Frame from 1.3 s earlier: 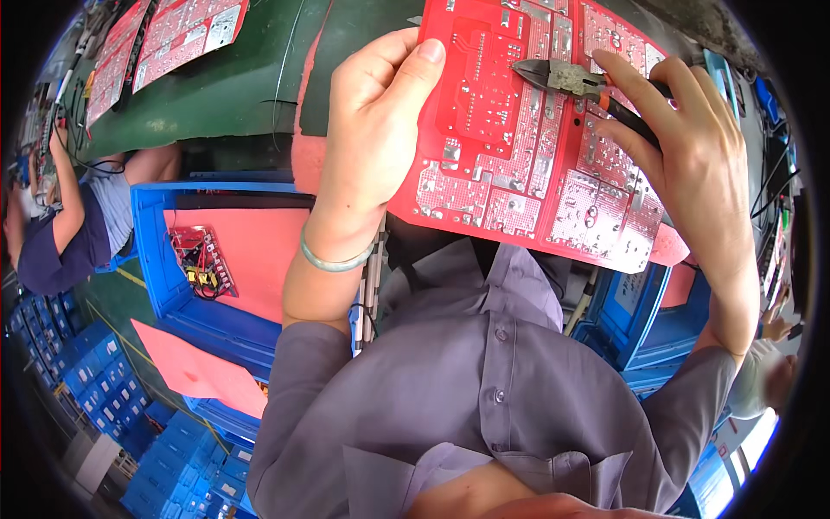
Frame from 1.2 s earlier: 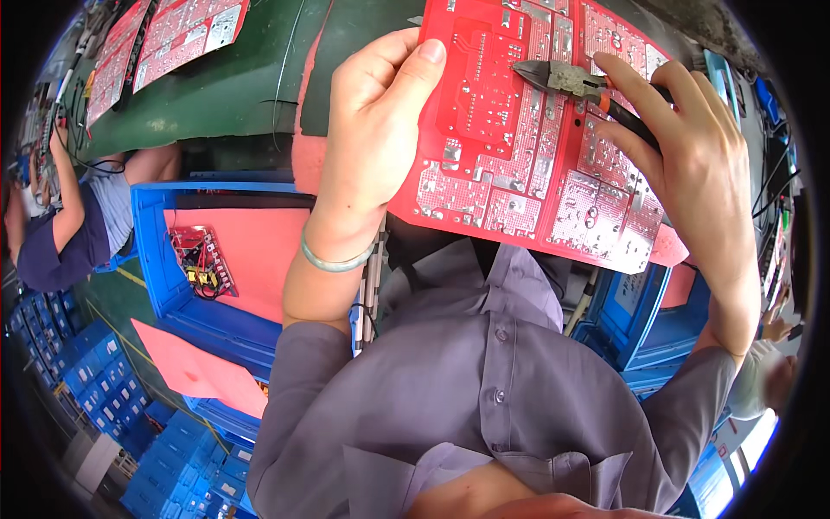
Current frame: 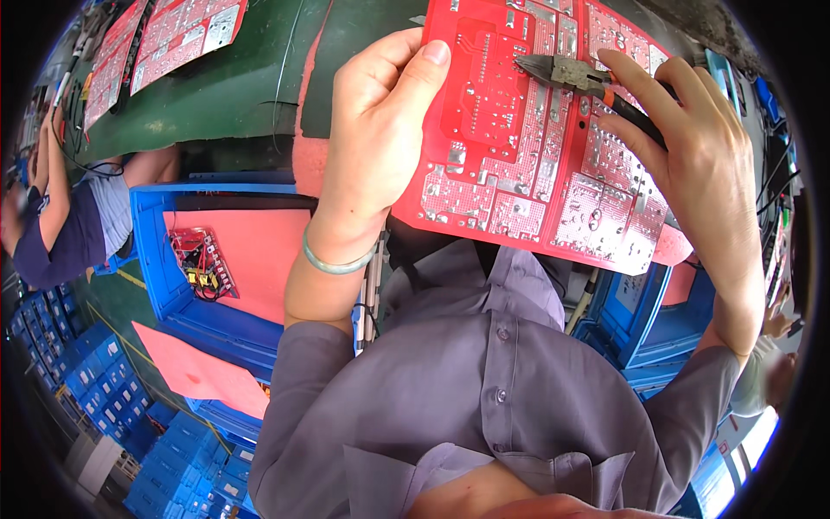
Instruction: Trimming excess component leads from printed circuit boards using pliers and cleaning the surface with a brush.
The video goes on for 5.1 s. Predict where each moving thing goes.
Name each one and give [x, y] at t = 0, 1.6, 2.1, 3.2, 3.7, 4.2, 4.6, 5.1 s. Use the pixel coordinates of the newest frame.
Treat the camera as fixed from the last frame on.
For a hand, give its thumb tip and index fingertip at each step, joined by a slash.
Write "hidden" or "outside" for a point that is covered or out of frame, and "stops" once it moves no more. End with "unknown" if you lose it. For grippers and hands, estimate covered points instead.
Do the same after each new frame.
red printed circuit board: [568, 110] [566, 99] [566, 99] [566, 99] [566, 99] [566, 99] [564, 104] [551, 106]
cutting pliers with black and orange handles: [604, 86] [592, 76] [589, 80] [733, 175] [723, 187] [709, 188] [703, 192] [650, 261]
left hand: [437, 40]/[469, 39] [584, 469]/[614, 457] [577, 494]/[599, 483] [511, 353]/[524, 329] outside/[525, 471] [422, 367]/[419, 343] [368, 40]/[390, 27] [413, 46]/[408, 17]
right hand: [625, 117]/[613, 53] [601, 105]/[588, 36] [591, 113]/[574, 47] [732, 193]/[738, 157] [718, 202]/[726, 173] [704, 203]/[715, 176] [700, 208]/[713, 177] [659, 291]/[677, 231]

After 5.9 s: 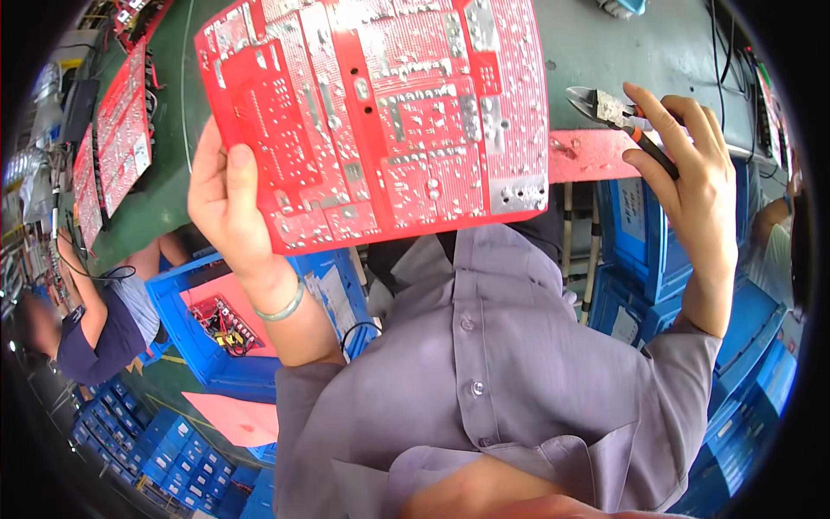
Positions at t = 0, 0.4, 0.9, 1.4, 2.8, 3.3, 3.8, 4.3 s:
red printed circuit board: [370, 93] [376, 103] [376, 106] [375, 110] [387, 107] [384, 103] [385, 83] [382, 76]
cutting pliers with black and orange handles: [633, 122] [619, 77] [640, 59] [599, 44] [648, 58] [593, 54] [625, 34] [657, 33]
left hand: [239, 143]/[226, 105] [245, 151]/[223, 108] [246, 162]/[224, 118] [244, 167]/[224, 119] [252, 158]/[229, 114] [250, 156]/[230, 112] [252, 122]/[253, 88] [248, 119]/[256, 86]
right hand: [634, 148]/[633, 87] [630, 103]/[625, 48] [639, 94]/[639, 36] [620, 80]/outside [660, 101]/[660, 20] [615, 101]/[599, 12] [646, 71]/[630, 10] [663, 33]/[666, 15]

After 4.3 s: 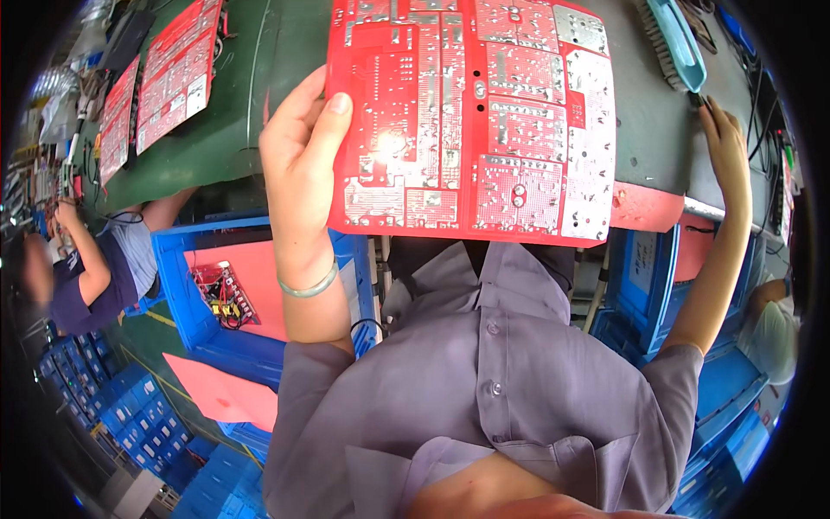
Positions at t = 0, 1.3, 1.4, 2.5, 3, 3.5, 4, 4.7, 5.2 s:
red printed circuit board: [477, 93] [479, 80] [480, 80] [485, 79] [461, 81] [475, 146] [481, 158] [484, 175] [484, 173]
cutting pliers with black and orange handles: [698, 104] [664, 107] [646, 95] [522, 29] [641, 124] [561, 203] [560, 213] [559, 232] [565, 236]
left hand: [342, 95]/[348, 66] [337, 57]/[347, 31] [337, 56]/[348, 31] [336, 52]/[350, 31] [336, 137]/[318, 76] [421, 265]/[356, 210] [444, 284]/[460, 250] [463, 303]/[445, 248] [462, 303]/[458, 254]
right hand: [703, 105]/[709, 89] [695, 118]/[692, 81] [686, 100]/[671, 58] [602, 41]/[543, 7] [631, 180]/[650, 88] [546, 255]/[591, 172] [540, 266]/[585, 185] [550, 287]/[575, 211] [568, 297]/[583, 219]

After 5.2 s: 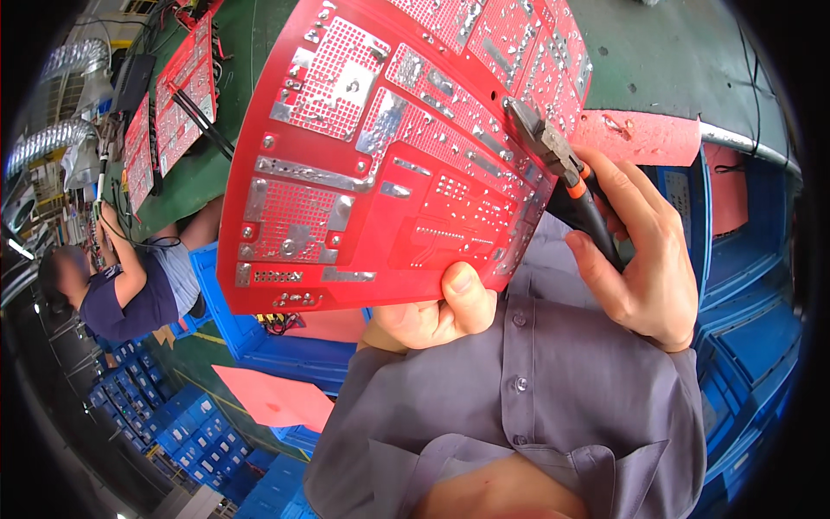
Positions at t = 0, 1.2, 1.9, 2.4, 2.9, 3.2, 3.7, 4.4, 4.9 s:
red printed circuit board: [460, 114] [441, 89] [410, 21] [408, 18] [415, 14] [396, 19] [381, 7] [398, 16] [405, 8]
cutting pliers with black and orange handles: [576, 176] [569, 117] [692, 45] [680, 40] stops
light blue scrub brush: outside outside outside outside outside outside [337, 137] [360, 151] [360, 149]
left hand: [466, 252]/[451, 199] [397, 214]/[317, 168] [291, 69]/[307, 45] [296, 69]/[312, 47] [301, 67]/[308, 44] [300, 67]/[306, 34] [290, 52]/[326, 16] [300, 61]/[329, 29] [307, 56]/[332, 25]
right hand: [590, 241]/[585, 148] [604, 160]/[589, 89] [707, 72]/[707, 42] outside unknown

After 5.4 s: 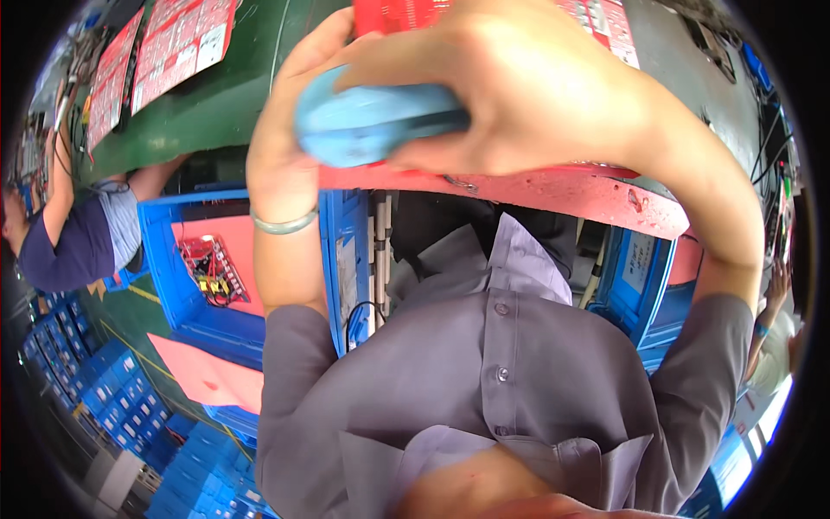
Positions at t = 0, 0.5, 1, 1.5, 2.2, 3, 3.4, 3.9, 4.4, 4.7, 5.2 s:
red printed circuit board: [499, 39] [495, 39] [499, 36] [493, 17] [483, 36] [487, 43] [490, 69] [472, 74] [470, 73] [466, 71] [473, 74]
light blue scrub brush: [386, 119] [587, 85] [652, 106] [529, 62] [545, 8] outside outside [566, 91] [538, 144] [627, 39] [630, 36]
left hand: [341, 46]/[381, 17] [351, 41]/[370, 12] [350, 40]/[370, 10] [356, 70]/[374, 12] [415, 101]/[387, 22] [393, 99]/[376, 13] [380, 119]/[378, 19] [366, 115]/[362, 26] [367, 109]/[364, 21] [359, 109]/[355, 21] [367, 111]/[359, 21]
right hand: [434, 141]/[397, 77] [596, 132]/[564, 50] [648, 151]/[634, 71] [561, 109]/[515, 26] [562, 57]/outside [592, 21]/outside outside [583, 137]/[565, 62] [562, 185]/[548, 112] [602, 64]/[598, 21] [616, 70]/[617, 27]

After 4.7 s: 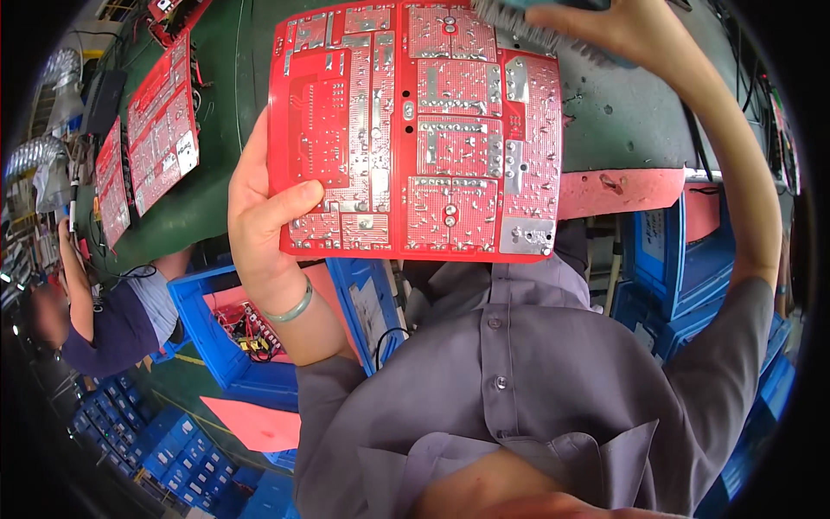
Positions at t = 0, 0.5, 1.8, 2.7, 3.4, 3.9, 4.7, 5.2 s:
red printed circuit board: [409, 114] [414, 116] [407, 114] [411, 125] [428, 121] [422, 120] [447, 151] [450, 154]
light blue scrub brush: [558, 22] [560, 15] [333, 10] [260, 53] [324, 292] [354, 279] [628, 14] [544, 16]
left hand: [318, 184]/[299, 96] [325, 184]/[303, 94] [266, 151]/[300, 97] [283, 148]/[305, 105] [285, 145]/[302, 105] [283, 149]/[298, 111] [359, 200]/[351, 154] [367, 201]/[357, 151]
right hand: [536, 63]/[524, 13] [560, 59]/[549, 10] [369, 33]/outside [317, 59]/[308, 16] [432, 256]/[363, 214] [470, 269]/[398, 207] outside [480, 112]/[393, 117]

